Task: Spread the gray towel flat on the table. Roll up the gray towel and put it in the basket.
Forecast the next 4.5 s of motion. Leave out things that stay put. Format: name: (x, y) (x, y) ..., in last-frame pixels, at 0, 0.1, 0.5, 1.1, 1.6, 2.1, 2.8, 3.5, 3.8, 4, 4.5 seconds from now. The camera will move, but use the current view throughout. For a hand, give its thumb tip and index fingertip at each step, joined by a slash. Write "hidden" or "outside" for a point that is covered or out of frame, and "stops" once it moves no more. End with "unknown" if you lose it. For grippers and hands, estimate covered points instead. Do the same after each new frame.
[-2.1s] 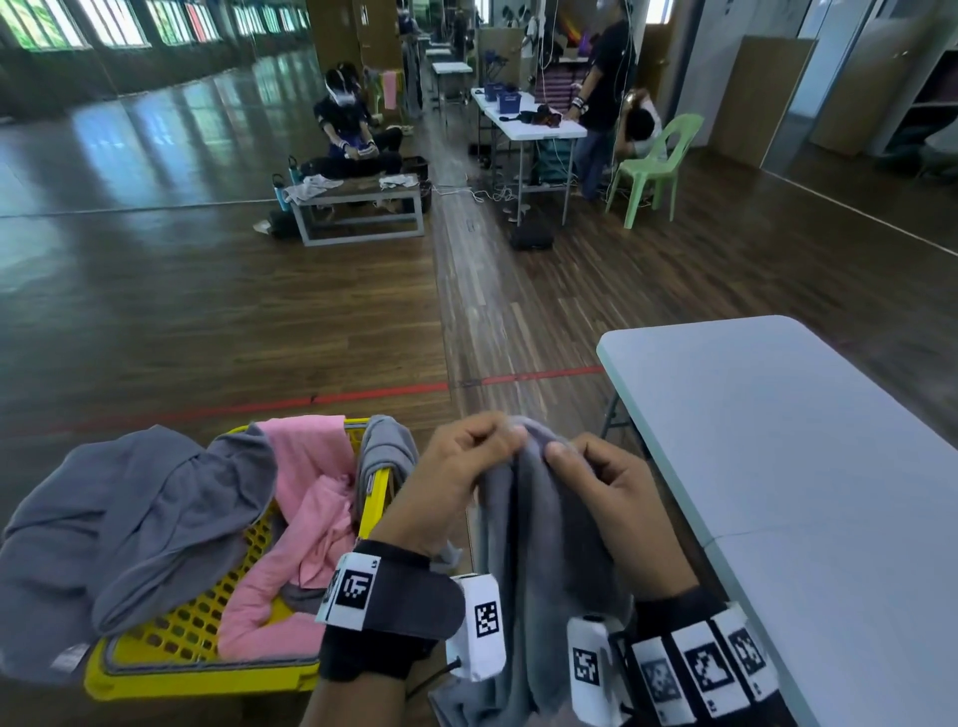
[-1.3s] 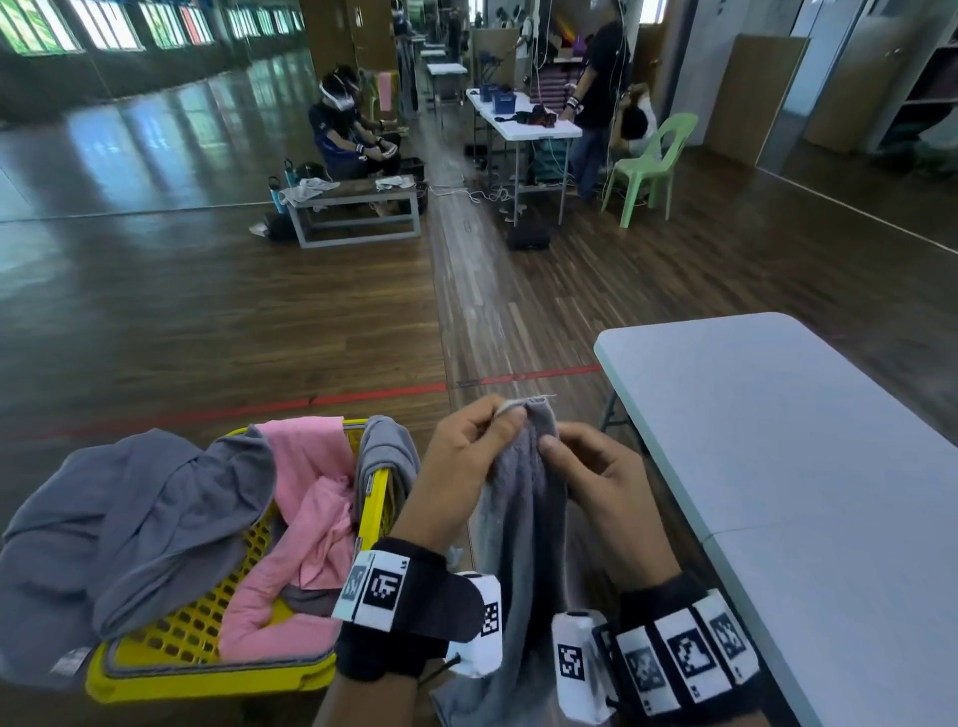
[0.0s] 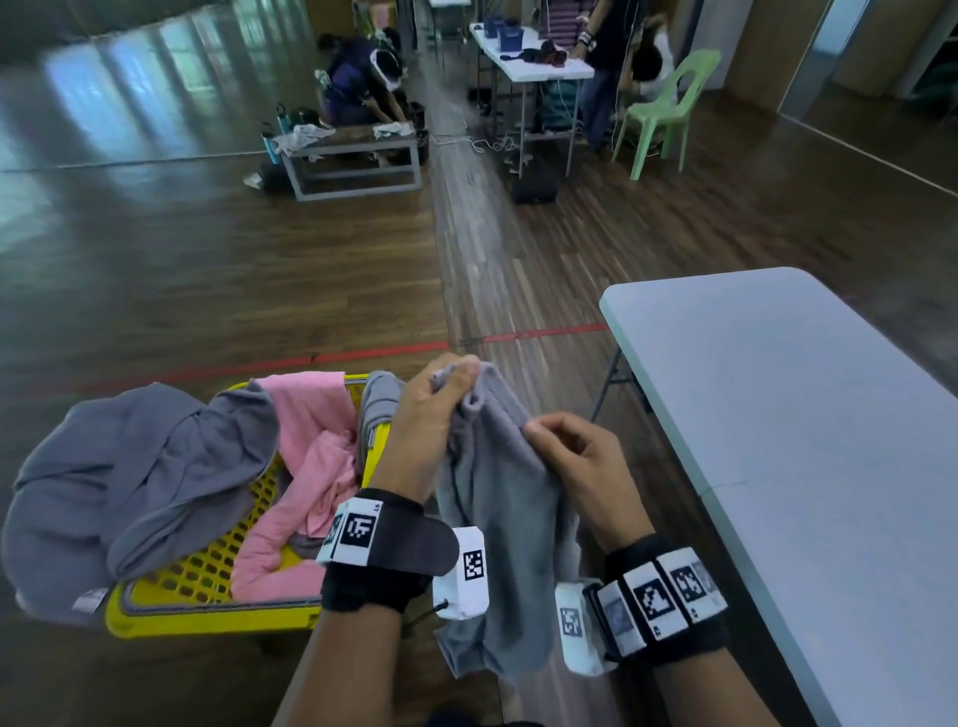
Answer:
gray towel: (509, 525) (511, 520) (572, 517) (598, 461) (505, 399) (453, 381) (556, 247) (674, 138) (695, 242) (733, 304) (729, 305)
left hand: (476, 359)/(471, 389) (466, 358)/(469, 389) (524, 351)/(509, 390) (600, 389)/(587, 408) (508, 340)/(504, 362) (416, 316)/(414, 335) (523, 166)/(525, 170) (626, 84)/(615, 109) (656, 257)/(645, 271) (734, 331)/(721, 338) (696, 341)/(678, 308)
right hand: (531, 430)/(523, 437) (538, 431)/(528, 438) (592, 423)/(592, 449) (595, 381)/(589, 397) (499, 327)/(502, 341) (502, 366)/(521, 383) (590, 164)/(585, 163) (802, 62)/(791, 68) (818, 271)/(811, 273) (872, 366)/(871, 374) (739, 311)/(762, 302)

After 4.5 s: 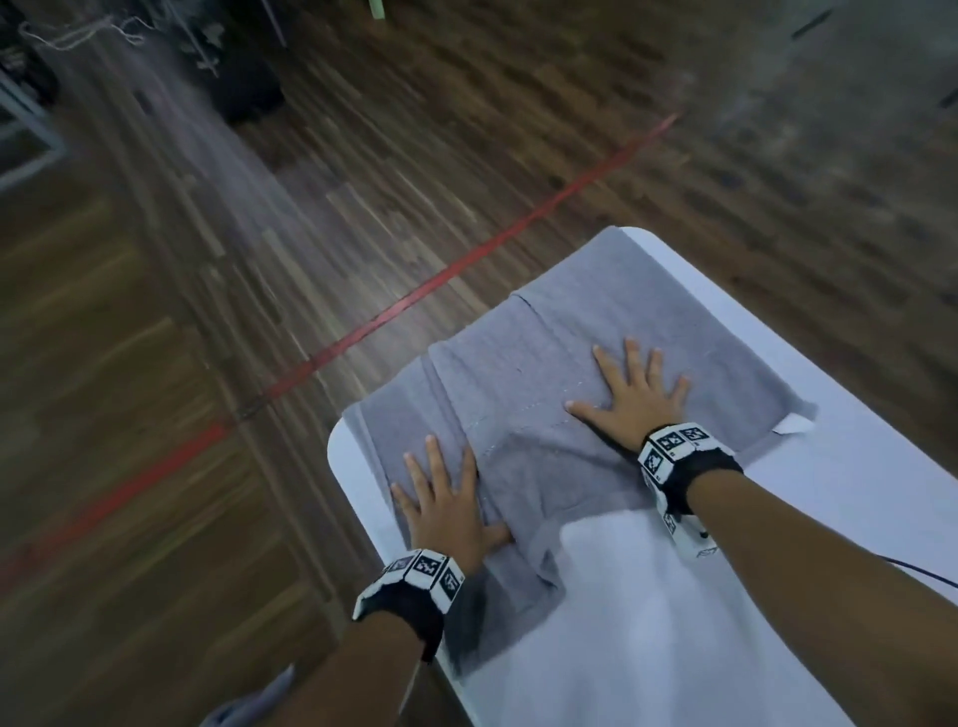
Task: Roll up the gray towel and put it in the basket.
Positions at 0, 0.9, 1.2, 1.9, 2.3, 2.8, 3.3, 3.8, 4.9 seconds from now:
gray towel: (546, 397) (827, 707) outside outside outside outside outside outside outside
left hand: (515, 517)/(465, 442) outside outside outside outside outside outside outside (377, 507)/(412, 493)
right hand: (567, 404)/(596, 349) outside outside outside outside outside outside outside (447, 669)/(454, 641)

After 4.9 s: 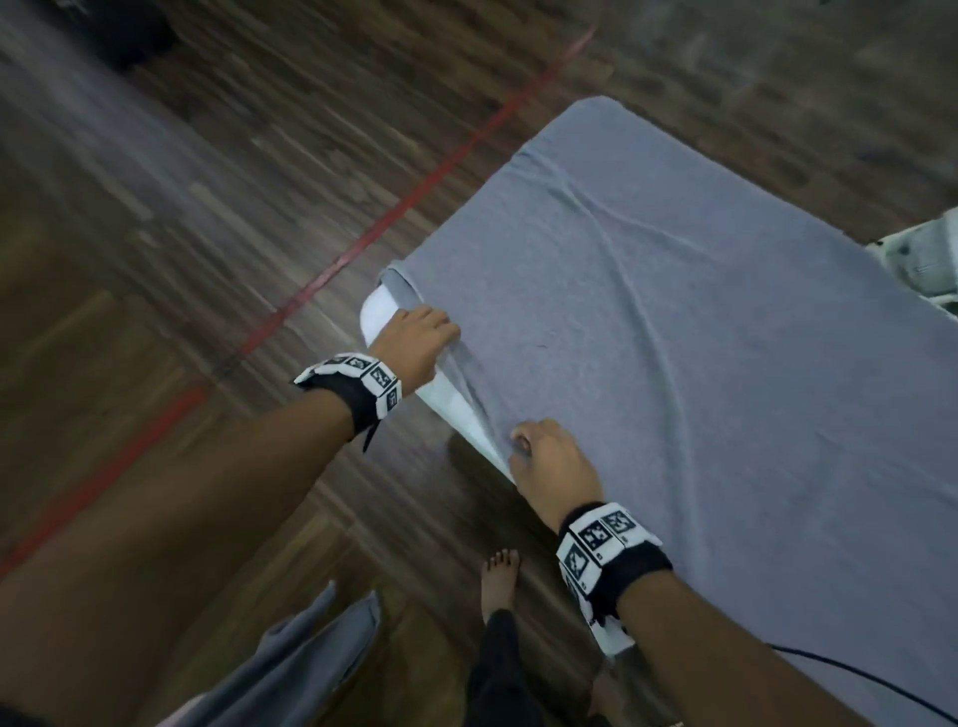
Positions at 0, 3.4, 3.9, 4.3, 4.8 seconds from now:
gray towel: (763, 435) outside outside outside outside

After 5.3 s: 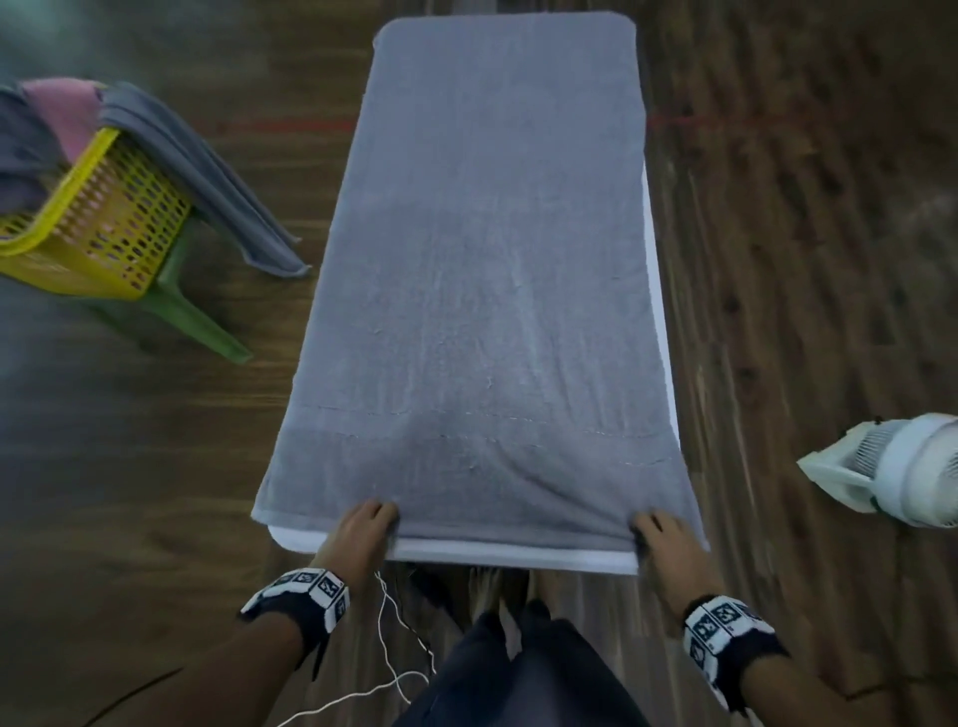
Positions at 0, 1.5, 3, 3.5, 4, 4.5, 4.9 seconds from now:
gray towel: (491, 247) hidden hidden (498, 267) (475, 310) (472, 307) (470, 294)

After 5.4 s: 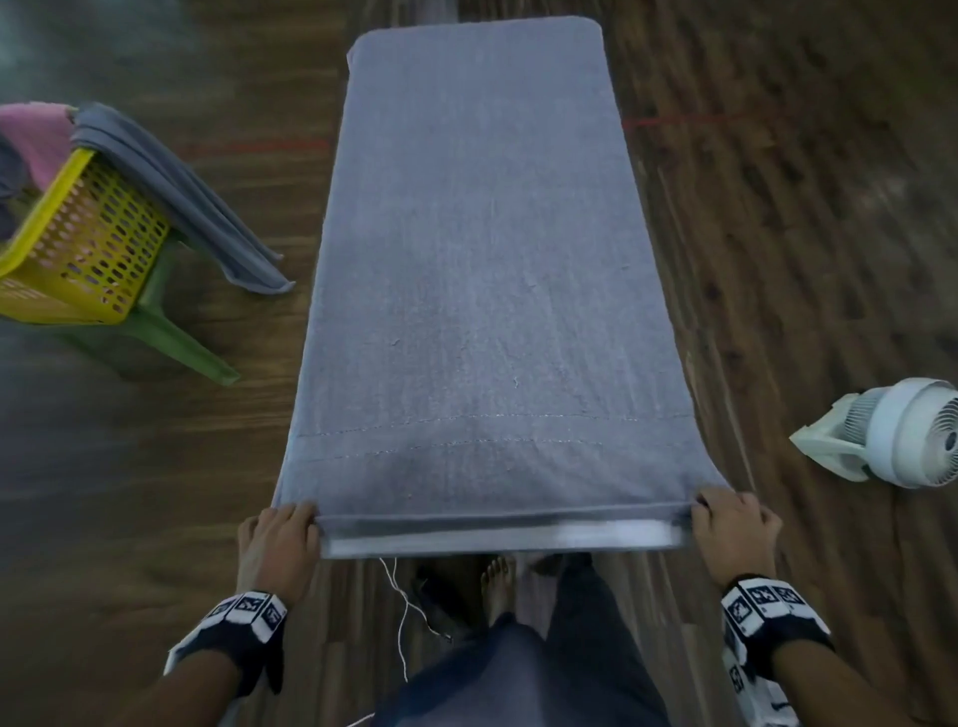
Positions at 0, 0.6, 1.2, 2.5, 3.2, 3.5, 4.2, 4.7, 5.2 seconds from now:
left hand: (313, 527)/(317, 525) (332, 525)/(335, 510) (340, 529)/(340, 507) (333, 506)/(338, 486) (346, 509)/(348, 500) (335, 524)/(345, 494) (338, 482)/(345, 462) (345, 493)/(353, 472) (341, 537)/(345, 526)
right hand: (703, 512)/(693, 507) (693, 519)/(682, 499) (662, 526)/(656, 503) (662, 491)/(661, 482) (663, 490)/(656, 483) (662, 499)/(660, 490) (656, 460)/(649, 446) (652, 483)/(642, 460) (665, 514)/(657, 504)

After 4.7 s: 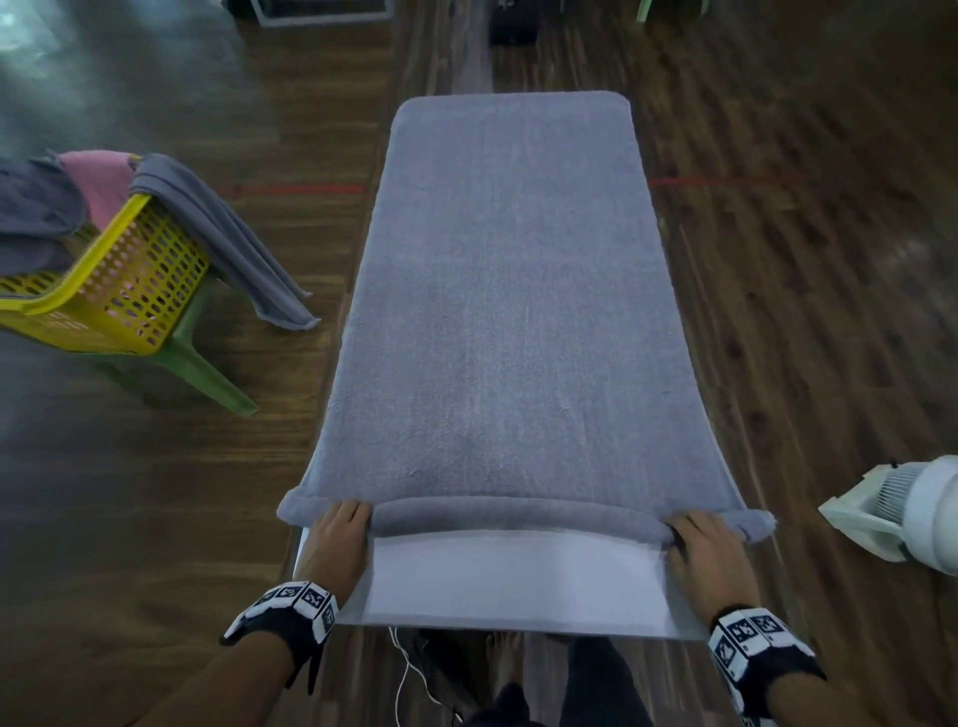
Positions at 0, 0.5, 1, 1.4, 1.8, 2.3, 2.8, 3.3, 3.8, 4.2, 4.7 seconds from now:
gray towel: (516, 303) (511, 336) (510, 339) (511, 326) (512, 338) (512, 345) (513, 343) (514, 360) (513, 363) stops
left hand: (360, 555)/(371, 533) (353, 603)/(358, 592) (366, 607)/(371, 572) (368, 569)/(375, 540) (362, 565)/(369, 539) (362, 589)/(365, 552) (354, 571)/(360, 541) (363, 591)/(360, 564) (368, 614)/(361, 572) (361, 587)/(363, 558) (369, 613)/(368, 567)
right hand: (681, 565)/(670, 539) (695, 603)/(686, 589) (684, 616)/(677, 584) (669, 569)/(664, 541) (682, 560)/(677, 540) (669, 569)/(669, 547) (672, 562)/(673, 525) (684, 566)/(681, 544) (672, 591)/(674, 553) (675, 564)/(673, 537) (674, 600)/(670, 558)

